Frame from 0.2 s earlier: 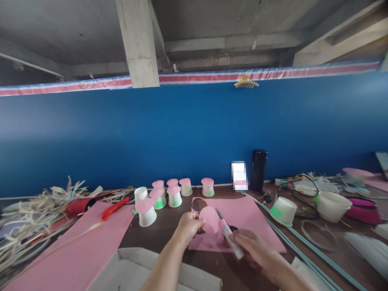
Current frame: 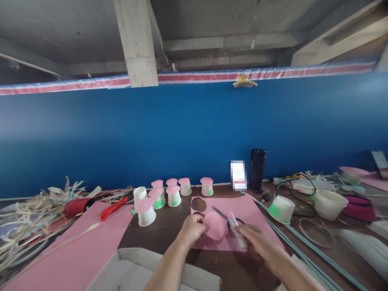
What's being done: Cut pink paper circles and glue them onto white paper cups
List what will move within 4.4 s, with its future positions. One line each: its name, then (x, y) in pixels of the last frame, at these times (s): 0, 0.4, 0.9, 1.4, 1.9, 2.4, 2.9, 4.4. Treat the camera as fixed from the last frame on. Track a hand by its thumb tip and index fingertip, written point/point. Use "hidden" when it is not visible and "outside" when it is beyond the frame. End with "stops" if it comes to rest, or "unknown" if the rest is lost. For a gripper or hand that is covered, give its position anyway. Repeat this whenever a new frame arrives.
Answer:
pink paper circle: (214, 226) (217, 234) hidden hidden hidden hidden hidden hidden
glue stick: (237, 230) (238, 226) (241, 222) (239, 224) (239, 223) (239, 224) (240, 224) (225, 227)
left hand: (208, 226)/(207, 228) (211, 233)/(209, 227) (216, 246)/(221, 246) (216, 249)/(216, 248) (218, 252)/(217, 248) (215, 253)/(217, 248) (215, 247)/(215, 247) (213, 230)/(214, 235)
right hand: (234, 224)/(239, 237) (237, 221)/(236, 230) (241, 218)/(239, 227) (239, 219)/(238, 229) (238, 218)/(239, 228) (238, 218)/(239, 229) (238, 218)/(238, 228) (223, 230)/(224, 231)

